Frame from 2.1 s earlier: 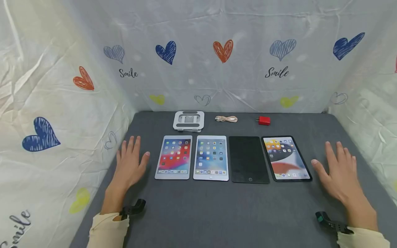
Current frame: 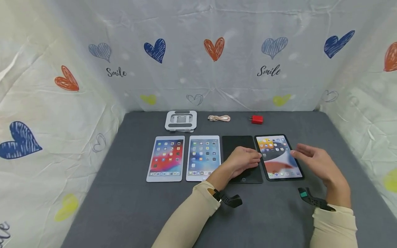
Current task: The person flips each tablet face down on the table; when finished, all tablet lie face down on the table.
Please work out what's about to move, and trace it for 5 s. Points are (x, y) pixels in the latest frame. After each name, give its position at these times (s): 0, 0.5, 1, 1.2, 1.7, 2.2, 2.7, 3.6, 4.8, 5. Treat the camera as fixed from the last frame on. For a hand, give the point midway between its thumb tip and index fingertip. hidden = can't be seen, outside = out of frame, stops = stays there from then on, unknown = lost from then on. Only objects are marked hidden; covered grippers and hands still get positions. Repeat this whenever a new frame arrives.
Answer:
gray tablet with thin black bezel: (279, 157) (285, 158) (294, 159) (295, 158) (294, 155) (286, 152) (275, 151) (270, 156) (279, 158) (279, 158)
left hand: (260, 154) (266, 153) (272, 156) (273, 154) (284, 137) (284, 132) (268, 130) (252, 138) (257, 142) (250, 141)
right hand: (295, 148) (299, 151) (313, 146) (317, 142) (312, 135) (297, 130) (284, 131) (285, 147) unknown

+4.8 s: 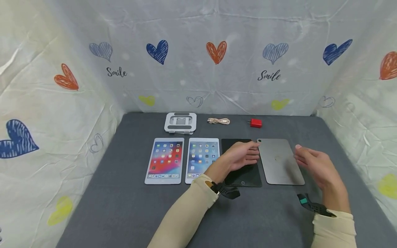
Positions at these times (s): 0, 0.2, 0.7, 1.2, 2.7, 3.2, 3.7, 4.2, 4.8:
space gray tablet with black screen: (241, 162) (241, 162) (241, 162) (241, 162) (245, 161) (259, 161) (262, 160) (256, 159) (244, 156)
left hand: (257, 146) (250, 144) (221, 142) (216, 151) (224, 152) (237, 154) (240, 144) (253, 140) (238, 137)

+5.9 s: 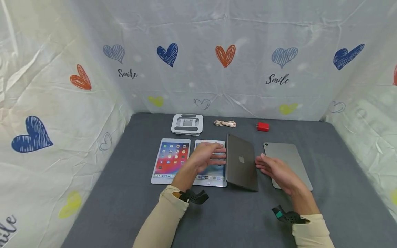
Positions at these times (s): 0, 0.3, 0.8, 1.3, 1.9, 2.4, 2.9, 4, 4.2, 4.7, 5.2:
space gray tablet with black screen: (241, 162) (245, 164) stops
white and gold tablet with blue wallpaper: (210, 163) (210, 163) (210, 163) (210, 163) (210, 163) (210, 163) (209, 163) (212, 161) (217, 161) (238, 160) (236, 158)
left hand: (222, 146) (225, 149) (229, 152) (225, 153) (196, 147) (189, 149) (191, 151) (195, 151) (201, 152) (215, 149) (228, 140)
right hand: (257, 157) (262, 157) (264, 158) (262, 156) (240, 152) (225, 153) (223, 154) (232, 149) (235, 148) (252, 148) (245, 143)

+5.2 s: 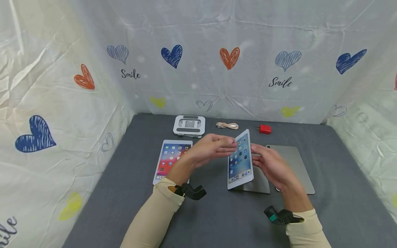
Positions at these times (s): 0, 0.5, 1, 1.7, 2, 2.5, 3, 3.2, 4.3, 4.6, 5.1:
white and gold tablet with blue wallpaper: (240, 160) (232, 158) (223, 156) (214, 160) (211, 163) stops
left hand: (232, 142) (230, 139) (216, 138) (198, 143) (196, 148) (199, 151) (193, 150) (187, 150) (151, 154) (153, 154) (156, 153)
right hand: (248, 145) (236, 143) (226, 146) (231, 156) (230, 157) (230, 157) (231, 153) (229, 150) (194, 151) stops

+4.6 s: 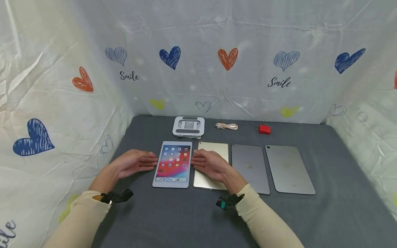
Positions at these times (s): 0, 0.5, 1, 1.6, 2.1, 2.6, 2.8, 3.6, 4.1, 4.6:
white and gold tablet with red wallpaper: (173, 164) (175, 164) (185, 162) (199, 163) (194, 159) (184, 156) (181, 157) (171, 162) (174, 163) (175, 164)
left hand: (152, 155) (156, 155) (167, 154) (185, 151) (193, 141) (180, 136) (174, 136) (159, 147) (162, 151) (158, 150)
right hand: (192, 153) (195, 152) (201, 149) (213, 149) (201, 144) (190, 141) (189, 143) (191, 156) unknown

